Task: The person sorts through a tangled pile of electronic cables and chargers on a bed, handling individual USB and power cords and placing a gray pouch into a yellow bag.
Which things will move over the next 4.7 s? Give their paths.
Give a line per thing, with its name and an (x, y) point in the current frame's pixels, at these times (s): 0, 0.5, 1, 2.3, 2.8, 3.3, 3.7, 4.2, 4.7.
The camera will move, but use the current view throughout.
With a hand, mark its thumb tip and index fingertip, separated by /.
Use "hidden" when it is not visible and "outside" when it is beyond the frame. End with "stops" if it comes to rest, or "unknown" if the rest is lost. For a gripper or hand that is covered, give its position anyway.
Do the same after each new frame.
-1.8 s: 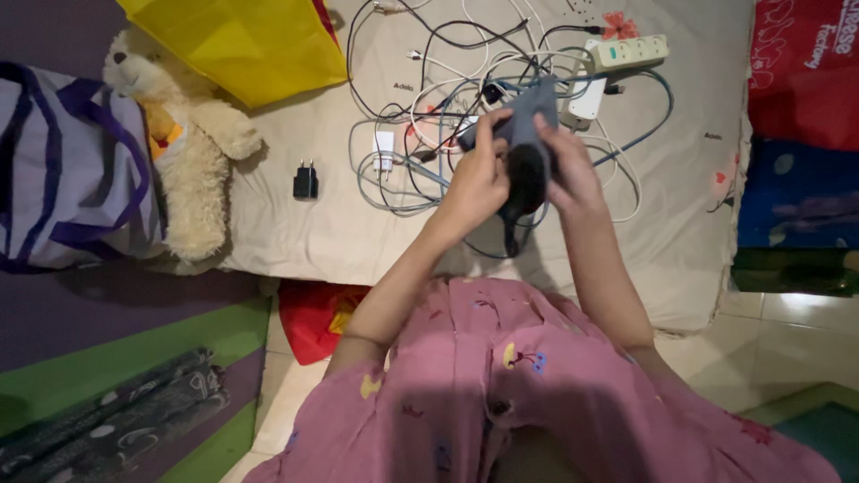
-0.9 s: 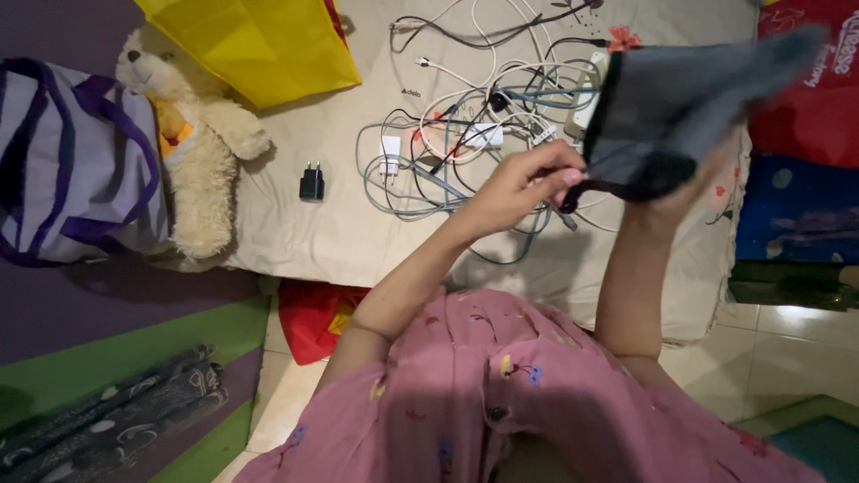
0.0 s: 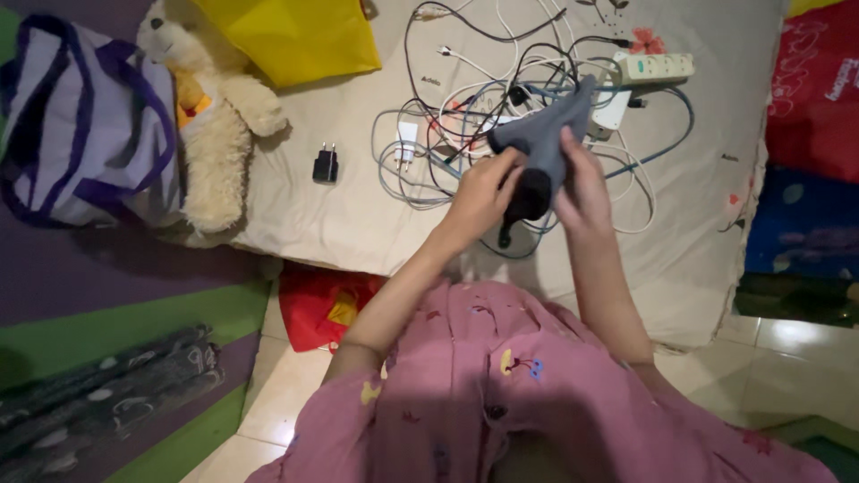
gray pouch with black trim: (542, 148) (722, 62) (631, 147) (471, 56) (718, 3) (584, 110) (610, 109) (582, 103) (640, 98)
black USB cable: (490, 150) (563, 161) (528, 180) (470, 138) (546, 28) (576, 43) (564, 125) (587, 101) (574, 127)
left hand: (524, 170)/(522, 162) (513, 189)/(512, 191) (476, 183)/(478, 184) (434, 163)/(437, 172) (504, 89)/(506, 98) (564, 133)/(564, 114) (550, 139)/(541, 138) (555, 115)/(551, 114) (549, 135)/(538, 135)
right hand: (570, 130)/(548, 126) (772, 74)/(756, 41) (645, 119)/(647, 134) (470, 29)/(486, 28) outside (612, 119)/(587, 107) (658, 76)/(637, 66) (615, 111)/(595, 94) (698, 78)/(678, 65)

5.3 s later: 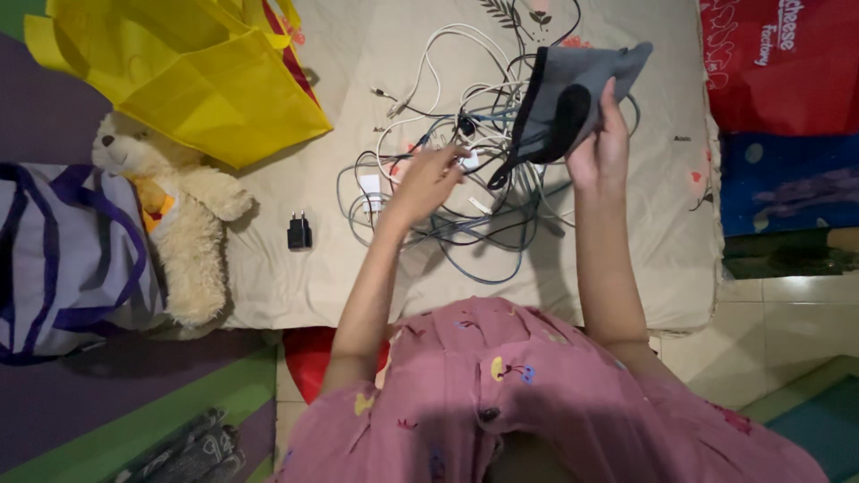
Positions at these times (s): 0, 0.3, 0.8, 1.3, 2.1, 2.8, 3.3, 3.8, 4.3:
gray pouch with black trim: (566, 99) (568, 95) (529, 128) (596, 110) (544, 137) (737, 55) (521, 138) (569, 130) (577, 121)
black USB cable: (507, 150) (512, 139) (511, 121) (527, 153) (523, 147) (543, 114) (517, 138) (510, 147) (500, 128)
left hand: (461, 168)/(468, 158) (498, 138)/(497, 144) (502, 154)/(515, 125) (496, 169)/(488, 172) (514, 159)/(511, 158) (439, 148)/(437, 153) (506, 139)/(506, 140) (481, 154)/(476, 158) (472, 140)/(473, 143)
right hand: (616, 82)/(593, 66) (623, 90)/(595, 68) (550, 127)/(536, 114) (640, 91)/(628, 81) (582, 116)/(559, 112) (791, 64)/(774, 28) (551, 136)/(523, 126) (612, 98)/(590, 89) (614, 125)/(592, 108)

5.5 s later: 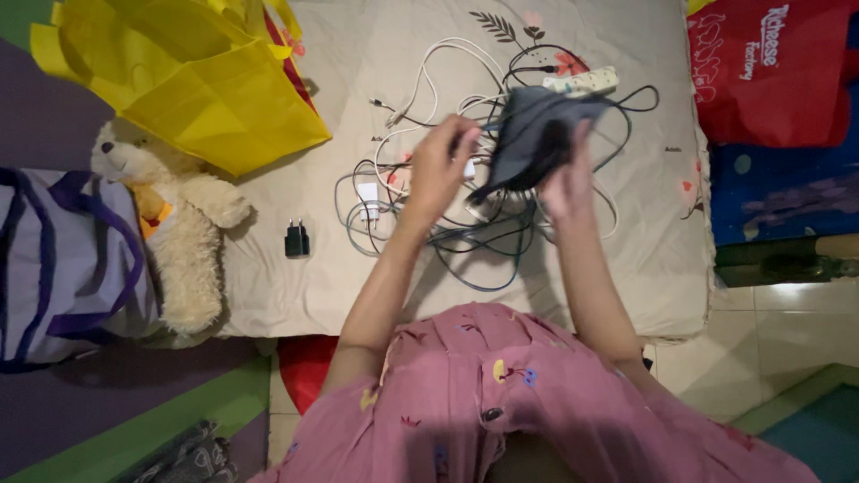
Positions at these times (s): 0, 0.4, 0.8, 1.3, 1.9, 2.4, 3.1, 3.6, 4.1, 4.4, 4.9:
gray pouch with black trim: (537, 137) (528, 144) (602, 117) (684, 104) (647, 99) (573, 116) (542, 137) (544, 138) (547, 139) (548, 140) (534, 162)
black USB cable: (497, 129) (492, 148) (516, 127) (514, 121) (470, 127) (507, 154) (501, 154) (519, 75) (502, 61) (499, 123) (514, 118)
left hand: (476, 135)/(474, 132) (483, 167)/(488, 154) (461, 148)/(456, 144) (421, 139)/(416, 139) (388, 136)/(388, 129) (497, 164)/(494, 161) (495, 161)/(489, 160) (448, 129)/(443, 130) (450, 138)/(444, 143) (457, 140)/(454, 143) (483, 129)/(483, 129)
right hand: (587, 125)/(556, 109) (549, 118)/(537, 116) (640, 86)/(625, 83) (738, 83)/(720, 72) (696, 78)/(691, 64) (605, 93)/(595, 83) (567, 113)/(551, 108) unknown

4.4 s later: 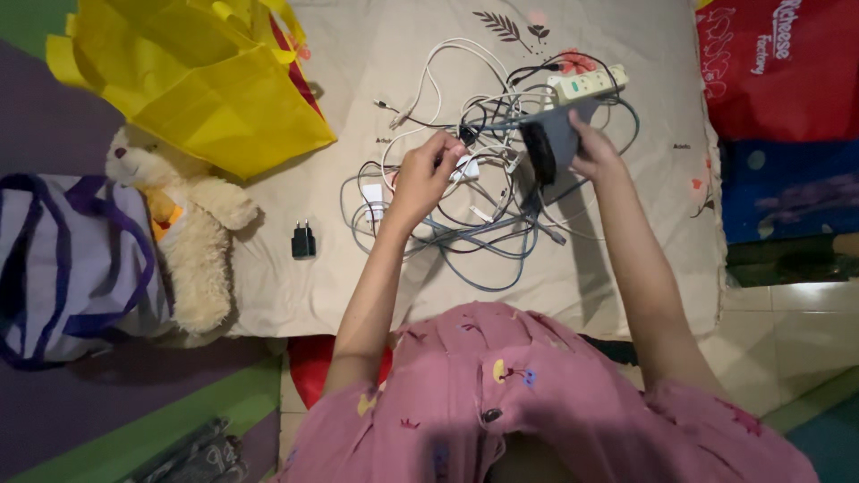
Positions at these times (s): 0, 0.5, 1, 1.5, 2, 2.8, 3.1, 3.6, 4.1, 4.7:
gray pouch with black trim: (553, 142) (538, 166) (530, 132) (623, 101) (516, 149) (622, 112) (633, 99) (518, 153) (623, 120) (557, 134)
black USB cable: (503, 127) (517, 123) (493, 154) (521, 135) (520, 131) (526, 146) (521, 142) (510, 140) (525, 149) (509, 156)
left hand: (460, 147)/(457, 150) (485, 136)/(486, 135) (485, 162)/(481, 160) (462, 157)/(460, 161) (489, 169)/(506, 137) (482, 168)/(477, 166) (472, 165)/(467, 163) (507, 156)/(504, 147) (472, 175)/(464, 171) (501, 160)/(509, 164)
right hand: (574, 107)/(559, 114) (580, 144)/(544, 138) (551, 110)/(536, 106) (660, 82)/(642, 72) (537, 135)/(520, 128) (649, 91)/(644, 82) (685, 85)/(661, 69) (534, 142)/(523, 134) (667, 97)/(653, 84) (583, 116)/(575, 105)

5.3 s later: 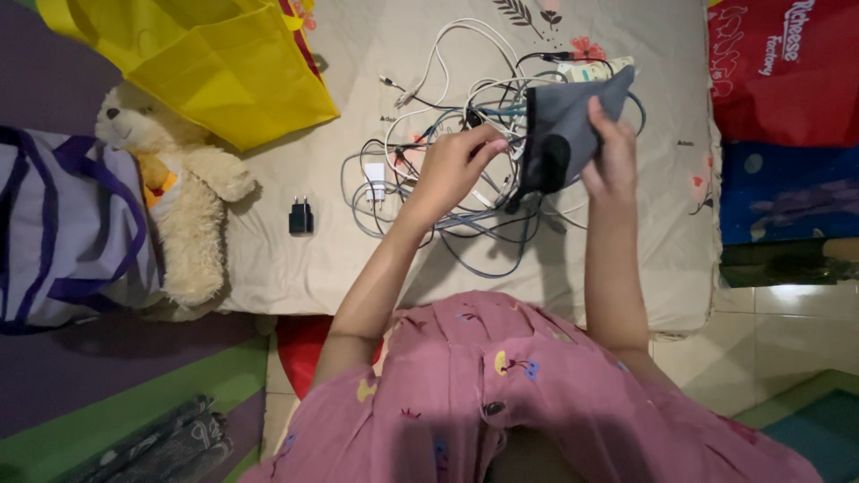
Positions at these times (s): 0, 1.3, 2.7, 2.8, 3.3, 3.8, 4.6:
gray pouch with black trim: (566, 131) (517, 145) (540, 158) (542, 159) (633, 99) (505, 158) (607, 151)
black USB cable: (518, 141) (511, 148) (463, 199) (463, 200) (519, 142) (499, 156) (503, 130)
left hand: (505, 145)/(502, 143) (505, 157)/(511, 143) (533, 170)/(529, 168) (523, 173)/(519, 171) (473, 162)/(470, 163) (494, 165)/(492, 160) (448, 135)/(443, 133)
right hand: (594, 101)/(581, 97) (540, 131)/(522, 129) (561, 157)/(543, 155) (568, 151)/(550, 147) (676, 111)/(647, 86) (523, 146)/(507, 146) (606, 164)/(602, 145)

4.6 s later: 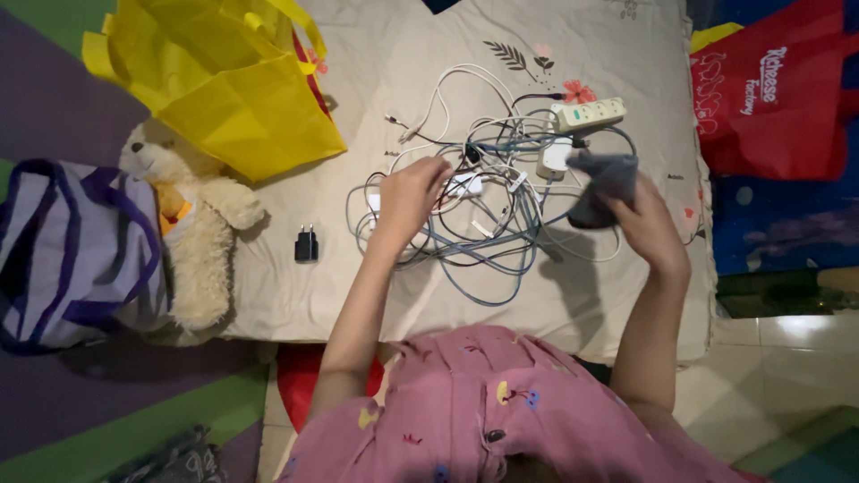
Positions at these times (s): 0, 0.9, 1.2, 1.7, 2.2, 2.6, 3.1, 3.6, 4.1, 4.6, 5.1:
gray pouch with black trim: (603, 188) (588, 179) (612, 160) (512, 203) (597, 186) (521, 188) (541, 216) (598, 201) (596, 157) (704, 166) (514, 222)
black USB cable: (503, 168) (486, 153) (496, 148) (483, 178) (457, 150) (484, 179) (474, 180) (470, 161) (477, 163) (438, 162) (471, 243)
left hand: (451, 172)/(446, 169) (421, 149)/(416, 148) (437, 154)/(431, 150) (491, 178)/(483, 174) (400, 144)/(393, 143) (477, 177)/(473, 171) (442, 172)/(437, 171) (375, 148)/(372, 150) (411, 149)/(405, 151) (392, 145)/(386, 149) (507, 197)/(497, 191)
right hand: (603, 200)/(598, 182) (607, 181)/(601, 152) (618, 178)/(617, 149) (535, 202)/(516, 175) (614, 183)/(609, 158) (536, 197)/(527, 159) (556, 216)/(540, 193) (616, 203)/(603, 176) (598, 158)/(620, 130) (732, 167)/(736, 146) (512, 212)/(509, 190)

